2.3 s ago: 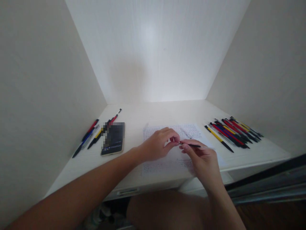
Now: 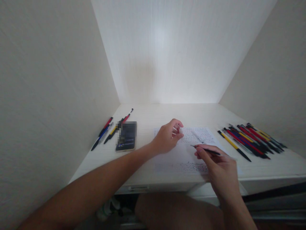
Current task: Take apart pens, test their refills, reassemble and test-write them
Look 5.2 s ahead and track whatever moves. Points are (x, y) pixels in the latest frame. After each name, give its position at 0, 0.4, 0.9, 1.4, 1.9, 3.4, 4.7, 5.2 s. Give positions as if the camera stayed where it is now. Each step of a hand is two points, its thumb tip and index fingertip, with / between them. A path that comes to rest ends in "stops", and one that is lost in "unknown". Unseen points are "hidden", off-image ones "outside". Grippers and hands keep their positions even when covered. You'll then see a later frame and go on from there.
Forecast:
clear pen barrel: (197, 137) (197, 137) (197, 137) (197, 137) (197, 137) hidden (199, 138) (191, 138)
black ink refill: (207, 149) (214, 149) (216, 149) (206, 146) (166, 120) (173, 124) stops
left hand: (182, 135)/(182, 128) (189, 136)/(182, 133) (193, 148)/(185, 145) (196, 156)/(195, 154) (170, 126)/(167, 128) (178, 136)/(175, 134) stops
right hand: (197, 148)/(198, 146) (204, 147)/(205, 145) (207, 147)/(208, 145) (202, 147)/(202, 139) (202, 141)/(200, 137) (183, 136)/(182, 134) (203, 141)/(198, 136) (197, 140)/(190, 137)

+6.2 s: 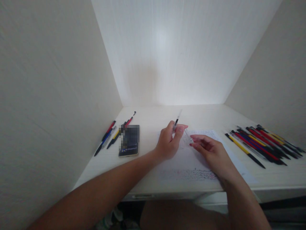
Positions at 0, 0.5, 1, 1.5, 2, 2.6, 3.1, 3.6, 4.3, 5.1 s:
clear pen barrel: (189, 137) (211, 135) (211, 139) (208, 141) (199, 144) (211, 140) (213, 140) (216, 141) (225, 144) (222, 143)
black ink refill: (176, 123) (185, 133) (186, 137) (187, 139) (188, 141) (194, 135) (196, 137) (201, 139) hidden hidden
left hand: (183, 127)/(184, 130) (187, 134)/(186, 139) (188, 138)/(189, 140) (188, 140)/(189, 141) (184, 139)/(188, 139) (184, 130)/(185, 132) (186, 134)/(185, 141) (191, 140)/(192, 143) (196, 141)/(196, 140) (195, 141)/(193, 141)
right hand: (192, 143)/(191, 139) (213, 141)/(211, 137) (217, 143)/(212, 141) (218, 145)/(212, 142) (207, 146)/(203, 145) (213, 143)/(216, 139) (217, 143)/(218, 138) (222, 140)/(221, 141) (215, 136)/(216, 140) (215, 135)/(211, 142)

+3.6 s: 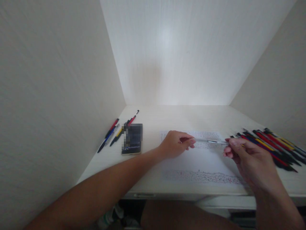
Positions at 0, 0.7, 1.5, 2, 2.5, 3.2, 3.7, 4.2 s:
clear pen barrel: (223, 143) (232, 146) (229, 145) (228, 145) (230, 142) (251, 155) (248, 164) (224, 147)
left hand: (196, 141)/(197, 144) (202, 142)/(201, 141) (200, 141)/(198, 142) (200, 139)/(198, 147) (202, 142)/(201, 147) (190, 147)/(191, 147) (183, 143)/(186, 137) (193, 169)/(190, 141)
right hand: (229, 142)/(228, 143) (222, 138)/(222, 142) (222, 137)/(218, 143) (221, 137)/(216, 142) (226, 135)/(220, 140) (284, 145)/(269, 163) (270, 137)/(262, 157) (204, 141)/(208, 154)

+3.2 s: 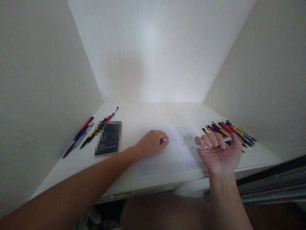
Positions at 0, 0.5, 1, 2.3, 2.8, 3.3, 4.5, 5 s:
clear pen barrel: (212, 143) (210, 151) (193, 139) (184, 140) (185, 140) (184, 141) (185, 141) (201, 147)
left hand: (167, 141)/(168, 141) (161, 138)/(165, 132) (168, 162)/(168, 135) (168, 162)/(170, 139) unknown
right hand: (233, 133)/(225, 148) (224, 127)/(218, 144) (177, 134)/(181, 146) (170, 140)/(172, 147) (171, 140)/(172, 147) (172, 141)/(173, 147) (172, 140)/(173, 147) (182, 145)/(181, 148)

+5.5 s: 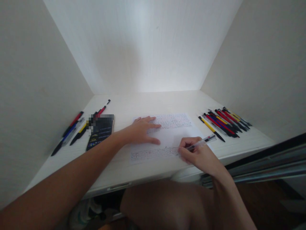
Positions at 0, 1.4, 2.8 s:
right hand: (179, 149)/(183, 156) (219, 127)/(218, 139) (217, 127)/(217, 127)

